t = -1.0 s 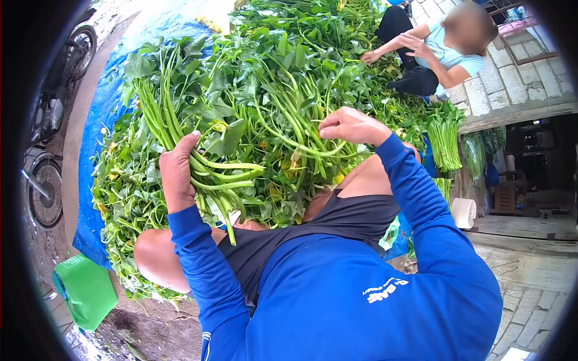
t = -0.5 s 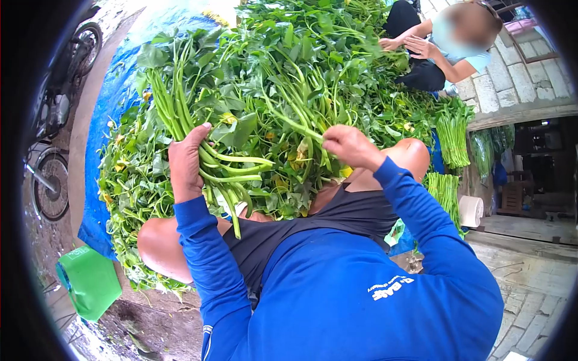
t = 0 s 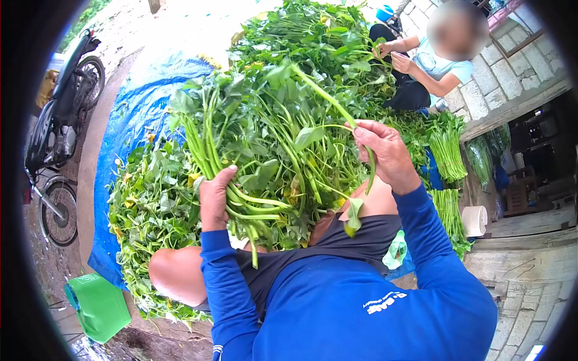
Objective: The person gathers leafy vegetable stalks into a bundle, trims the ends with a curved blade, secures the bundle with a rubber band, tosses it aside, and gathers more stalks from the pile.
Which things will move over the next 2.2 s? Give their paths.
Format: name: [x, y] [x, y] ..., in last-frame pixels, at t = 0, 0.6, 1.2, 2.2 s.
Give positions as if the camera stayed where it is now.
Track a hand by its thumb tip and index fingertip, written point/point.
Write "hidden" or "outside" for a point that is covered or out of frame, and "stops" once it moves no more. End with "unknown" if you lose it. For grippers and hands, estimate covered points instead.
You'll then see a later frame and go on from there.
bundle of leafy green stalks: [210, 161] [253, 173] [226, 173] [214, 175]
long leafy green stalk: [332, 101] [269, 168] hidden hidden
long leafy green stalk: hidden hidden [300, 152] [313, 101]
left hand: [233, 166]/[233, 172] [267, 174]/[277, 179] [244, 174]/[244, 179] [232, 170]/[233, 176]
right hand: [360, 130]/[349, 125] [288, 194]/[288, 197] [266, 206]/[260, 193] [335, 118]/[332, 120]

